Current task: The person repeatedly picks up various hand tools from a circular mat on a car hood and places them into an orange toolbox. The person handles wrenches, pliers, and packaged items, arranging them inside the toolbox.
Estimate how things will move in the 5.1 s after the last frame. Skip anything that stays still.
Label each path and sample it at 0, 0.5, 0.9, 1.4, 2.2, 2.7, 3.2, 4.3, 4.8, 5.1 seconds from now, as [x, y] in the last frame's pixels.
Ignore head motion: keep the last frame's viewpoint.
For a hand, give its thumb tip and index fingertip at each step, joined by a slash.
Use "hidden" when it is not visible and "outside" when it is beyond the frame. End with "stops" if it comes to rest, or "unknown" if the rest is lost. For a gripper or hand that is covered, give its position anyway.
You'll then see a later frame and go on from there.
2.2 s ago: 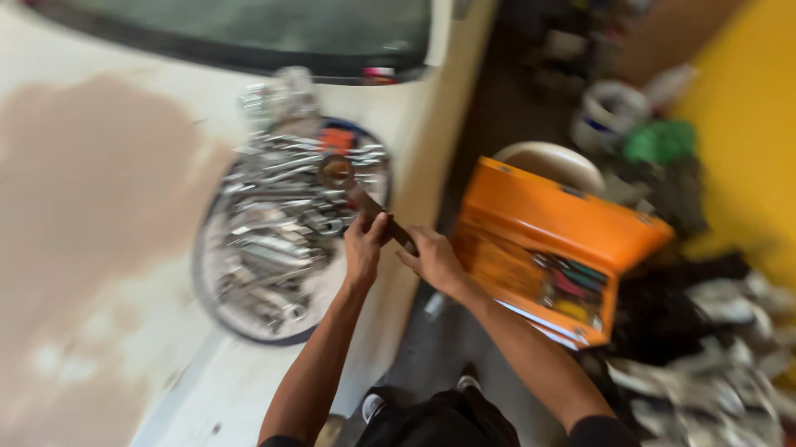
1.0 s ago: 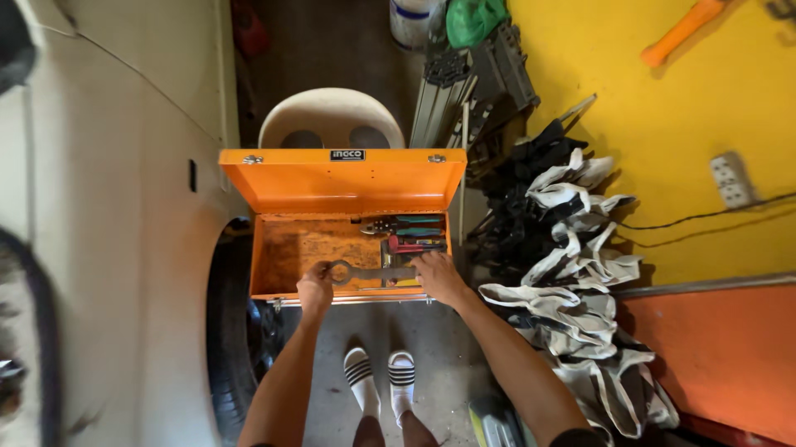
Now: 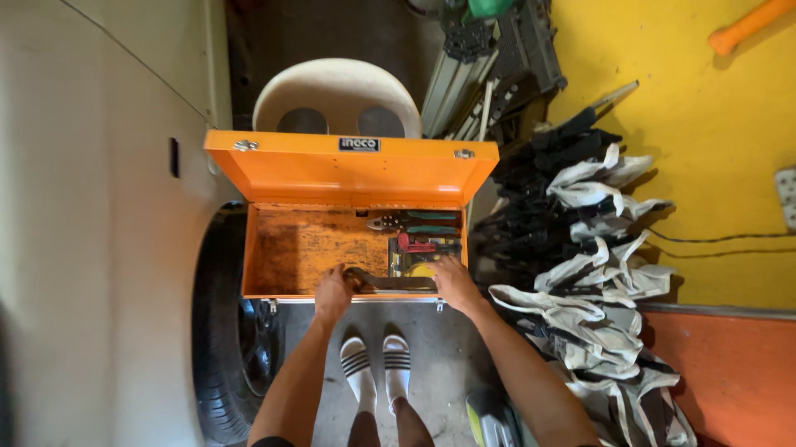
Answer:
large dark ring wrench: [392, 284] [353, 291] stops
left hand: [350, 278]/[342, 264] [236, 306]/[183, 279] outside outside outside outside outside outside outside outside
right hand: [434, 278]/[428, 266] [378, 263]/[374, 227] outside outside outside outside outside outside outside outside

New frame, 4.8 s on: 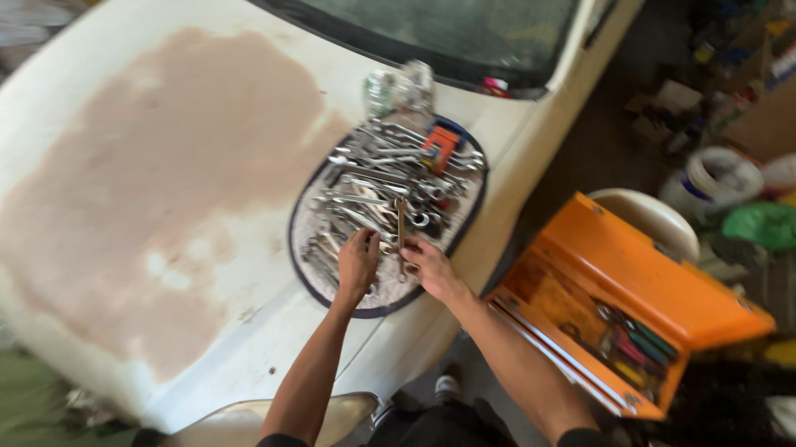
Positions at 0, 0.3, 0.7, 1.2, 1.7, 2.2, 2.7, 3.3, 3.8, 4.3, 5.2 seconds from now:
small silver combination wrench: [402, 236] [495, 251] [558, 294] [524, 296] [512, 285] [511, 285] hidden hidden hidden hidden hidden
small silver combination wrench: hidden hidden hidden hidden hidden hidden hidden hidden hidden [390, 264] [570, 288]
left hand: [379, 235]/[376, 234] [481, 265]/[482, 254] [539, 304]/[537, 300] [505, 299]/[504, 299] [508, 299]/[509, 292] [507, 298]/[506, 294] [515, 273]/[514, 266] [425, 274]/[419, 271] [366, 271]/[364, 261] [379, 248]/[377, 247] [566, 274]/[560, 277]
right hand: [407, 252]/[402, 243] [483, 261]/[484, 259] [554, 298]/[553, 296] [527, 295]/[525, 296] [510, 294]/[509, 295] [520, 285]/[512, 285] [517, 288]/[513, 283] [472, 272]/[464, 263] [381, 274]/[384, 262] [393, 263]/[392, 261] [589, 306]/[579, 306]

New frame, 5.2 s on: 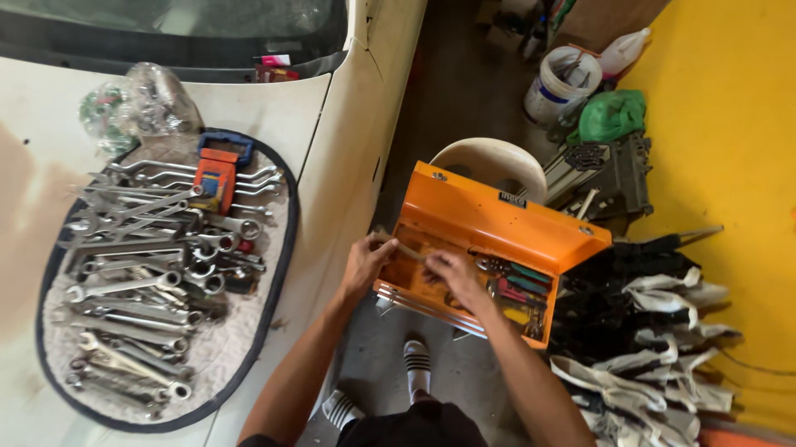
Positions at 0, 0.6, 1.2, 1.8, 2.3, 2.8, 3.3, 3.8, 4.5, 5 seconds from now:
small silver combination wrench: hidden hidden hidden hidden hidden hidden hidden hidden [304, 249] [445, 250]
left hand: [395, 241]/[394, 243] [396, 253]/[394, 249] [389, 260]/[388, 258] [386, 232]/[383, 228] [294, 234]/[290, 225] [159, 370]/[162, 365] [169, 361]/[164, 359] [171, 360]/[155, 363] [301, 264]/[303, 260] [433, 235]/[425, 235]
right hand: [432, 261]/[426, 262] [408, 268]/[408, 271] [405, 266]/[407, 265] [397, 233]/[396, 228] [317, 224]/[311, 212] [218, 342]/[206, 331] [197, 355]/[199, 340] [198, 337]/[202, 332] [342, 246]/[337, 239] [454, 263]/[451, 260]

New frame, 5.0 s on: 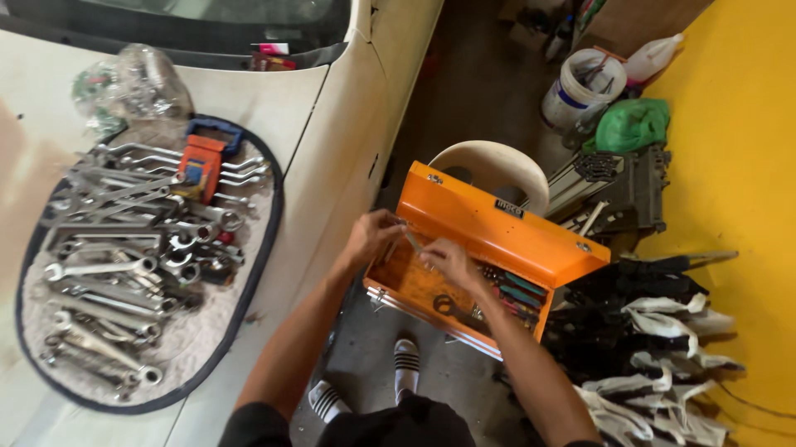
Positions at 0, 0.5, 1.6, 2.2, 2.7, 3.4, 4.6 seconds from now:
small silver combination wrench: [414, 243] [409, 256] [398, 238] hidden hidden hidden [410, 245]
medium silver combination wrench: hidden hidden hidden hidden [132, 325] [121, 311] [432, 262]
left hand: [403, 227]/[396, 226] [392, 252]/[390, 249] [382, 239]/[382, 236] [266, 231]/[266, 225] [132, 313]/[124, 327] [119, 309]/[123, 314] [433, 264]/[428, 261]
right hand: [422, 257]/[421, 254] [407, 252]/[407, 256] [401, 235]/[402, 229] [293, 234]/[290, 225] [155, 327]/[147, 315] [176, 320]/[177, 311] [459, 296]/[457, 292]

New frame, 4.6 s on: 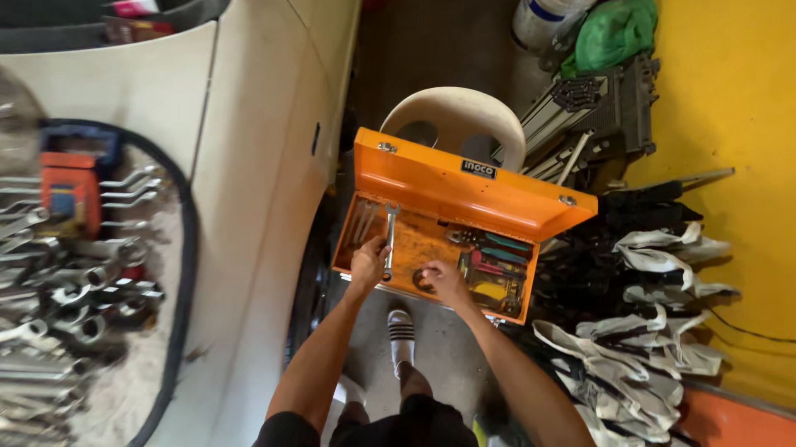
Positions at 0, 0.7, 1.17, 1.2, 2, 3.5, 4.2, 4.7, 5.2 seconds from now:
medium silver combination wrench: [389, 243] [404, 249] [408, 243] [407, 243] hidden hidden [411, 259] stops
shiny silver combination wrench: hidden hidden hidden hidden hidden outside [134, 315] [384, 279] [398, 269]
left hand: [390, 246]/[385, 243] [401, 256]/[399, 254] [403, 251]/[403, 251] [402, 250]/[403, 251] [364, 225]/[357, 209] outside/[5, 408] [184, 334]/[192, 315] [380, 296]/[376, 287] [396, 283]/[397, 281]
right hand: [426, 273]/[424, 268] [407, 261]/[407, 252] [404, 257]/[403, 255] [405, 257]/[403, 257] [375, 225]/[381, 203] [52, 300]/[54, 288] [202, 327]/[205, 316] [393, 308]/[394, 301] [405, 282]/[401, 285]

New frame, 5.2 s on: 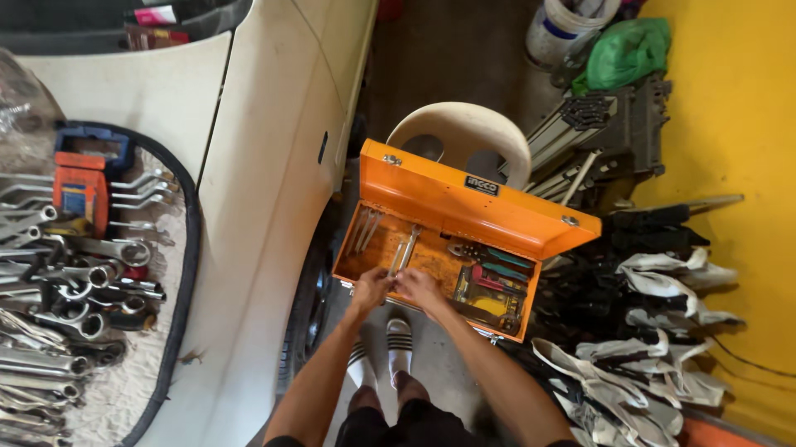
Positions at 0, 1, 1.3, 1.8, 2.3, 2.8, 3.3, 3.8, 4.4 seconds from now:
small silver combination wrench: [357, 231] [357, 231] [357, 231] [357, 231] [357, 231] [365, 235] [364, 236] [372, 240] [378, 244]
small silver combination wrench: [364, 231] [364, 231] [364, 231] [364, 231] [364, 231] [371, 234] [371, 235] [380, 240] [384, 243]
small silver combination wrench: [371, 232] [371, 232] [371, 232] [371, 232] [371, 232] [378, 234] [379, 236] [388, 242] [389, 243]
medium silver combination wrench: [408, 252] [413, 254] [413, 250] [388, 244] [399, 243] [413, 241] [413, 240] [398, 235] [393, 238]
shiny silver combination wrench: [396, 263] [409, 255] [410, 250] [387, 245] [398, 243] [411, 241] [412, 239] [397, 235] [391, 238]
left hand: [393, 277]/[394, 275] [398, 272]/[401, 268] [397, 269]/[398, 267] [391, 249]/[394, 257] [403, 248]/[403, 252] [373, 251]/[362, 231] [381, 250]/[359, 235] [386, 246]/[358, 240] [387, 251]/[374, 265]
right hand: [402, 276]/[398, 279] [409, 263]/[414, 265] [405, 260]/[417, 256] [395, 252]/[395, 250] [411, 256]/[408, 245] [422, 252]/[420, 241] [421, 253]/[419, 240] [404, 249]/[405, 242] [396, 247]/[397, 241]

